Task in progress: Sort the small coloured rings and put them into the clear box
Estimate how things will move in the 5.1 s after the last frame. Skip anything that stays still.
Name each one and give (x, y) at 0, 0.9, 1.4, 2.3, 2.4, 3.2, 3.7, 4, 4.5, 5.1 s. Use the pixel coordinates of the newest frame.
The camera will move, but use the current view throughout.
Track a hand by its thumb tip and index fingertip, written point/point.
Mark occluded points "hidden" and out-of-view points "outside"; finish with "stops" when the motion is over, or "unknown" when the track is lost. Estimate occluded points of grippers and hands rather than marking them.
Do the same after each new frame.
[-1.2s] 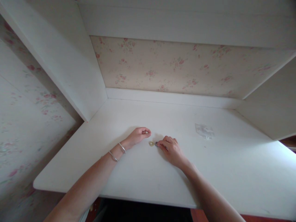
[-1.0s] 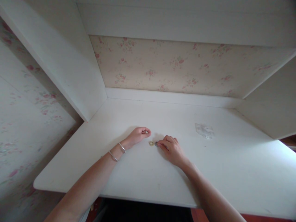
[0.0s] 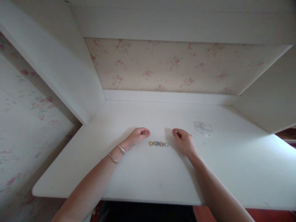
clear compartment box: (203, 129) (195, 126) (156, 128) (155, 126) (156, 125) (157, 127) (155, 125) (156, 127) (155, 130) (157, 132)
clear box lid: (203, 127) (195, 123) (155, 125) (156, 123) (156, 123) (159, 122) (183, 124) (181, 128) (181, 130) (181, 131)
left hand: (151, 133)/(150, 134) (151, 133)/(150, 133) (154, 134)/(152, 122) (157, 125)/(160, 124) (157, 125)/(159, 124) (156, 126)/(158, 123) (155, 127)/(152, 117) (158, 132)/(153, 120) (156, 136)/(152, 123) (155, 138)/(155, 124)
right hand: (175, 131)/(172, 131) (195, 126)/(202, 122) (161, 133)/(161, 126) (162, 131)/(160, 126) (162, 131)/(160, 125) (167, 129)/(165, 124) (190, 123)/(187, 124) (189, 126)/(185, 130) (189, 129)/(186, 130) (188, 130)/(185, 131)

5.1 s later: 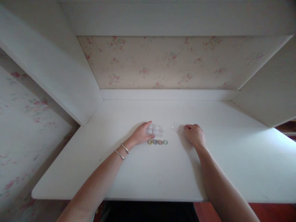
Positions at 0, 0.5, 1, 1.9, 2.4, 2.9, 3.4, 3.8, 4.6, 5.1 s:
yellow ring: hidden hidden hidden hidden (149, 142) (150, 142) (151, 142) (149, 134) (152, 129) hidden
left hand: (154, 136)/(153, 122) (154, 135)/(153, 123) (155, 136)/(153, 125) (155, 136)/(153, 125) (151, 133)/(151, 126) (150, 145)/(152, 144) (150, 144)/(152, 145) (149, 136)/(150, 135) (151, 129)/(153, 129) (146, 129)/(148, 128)
right hand: (187, 127)/(184, 128) (188, 127)/(185, 128) (188, 126)/(186, 126) (183, 125)/(180, 124) (182, 125)/(180, 124) (180, 125)/(178, 125) (178, 127)/(176, 126) (177, 127)/(174, 128) (149, 146)/(148, 146) (148, 145)/(149, 147)

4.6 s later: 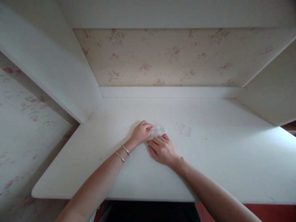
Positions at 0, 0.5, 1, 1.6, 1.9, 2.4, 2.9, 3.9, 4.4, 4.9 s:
yellow ring: hidden hidden (150, 141) (158, 133) (161, 127) (155, 128) hidden hidden hidden hidden
yellow ring: hidden hidden hidden (152, 141) (152, 141) (153, 142) (152, 141) (154, 126) hidden hidden
yellow ring: hidden hidden hidden hidden hidden hidden hidden hidden (151, 141) (161, 127)
left hand: (152, 128)/(154, 128) (147, 127)/(149, 127) (145, 137)/(148, 136) (150, 143)/(152, 141) (151, 144)/(153, 143) (151, 143)/(152, 144) (151, 142)/(151, 143) (154, 125)/(155, 127) (145, 133)/(146, 134) (151, 144)/(152, 144)
right hand: (151, 146)/(149, 145) (150, 145)/(150, 146) (152, 144)/(152, 145) (160, 135)/(157, 134) (163, 128)/(161, 127) (156, 129)/(155, 129) (169, 125)/(168, 125) (153, 145)/(154, 147) (153, 143)/(152, 145) (163, 128)/(161, 128)

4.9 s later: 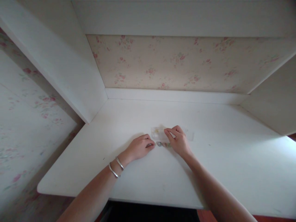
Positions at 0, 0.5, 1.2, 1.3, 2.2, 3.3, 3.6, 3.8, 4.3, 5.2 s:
yellow ring: (155, 144) (154, 145) (154, 132) (156, 131) hidden hidden hidden hidden hidden hidden
blue-grey ring: (159, 144) (159, 144) (161, 143) (160, 143) (161, 143) (169, 128) (169, 129) (169, 131) hidden hidden
blue-grey ring: hidden hidden hidden hidden hidden (161, 144) (161, 144) (159, 137) (166, 129) (164, 130)
left hand: (154, 146)/(155, 147) (153, 146)/(153, 149) (154, 132)/(153, 135) (156, 131)/(155, 134) (155, 135)/(156, 137) (161, 147)/(161, 147) (160, 145)/(161, 146) (159, 138)/(159, 138) (165, 129)/(166, 130) (157, 139)/(158, 140)
right hand: (167, 132)/(164, 131) (162, 131)/(160, 131) (163, 144)/(161, 145) (163, 145)/(161, 145) (163, 145)/(160, 145) (170, 128)/(168, 129) (171, 128)/(169, 129) (170, 132)/(167, 133) (163, 147)/(162, 147) (164, 144)/(162, 146)

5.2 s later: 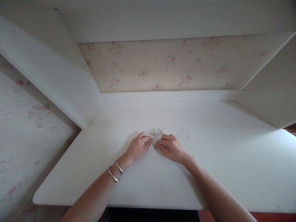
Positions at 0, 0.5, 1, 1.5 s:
blue-grey ring: (156, 146) (159, 130) stops
blue-grey ring: hidden (156, 146) (155, 146) (154, 133)
left hand: (151, 141)/(153, 142) (156, 149)/(156, 148) (154, 148)/(155, 149) (153, 136)/(153, 137)
right hand: (158, 145)/(157, 147) (162, 131)/(160, 131) (165, 131)/(163, 131) (159, 146)/(157, 148)

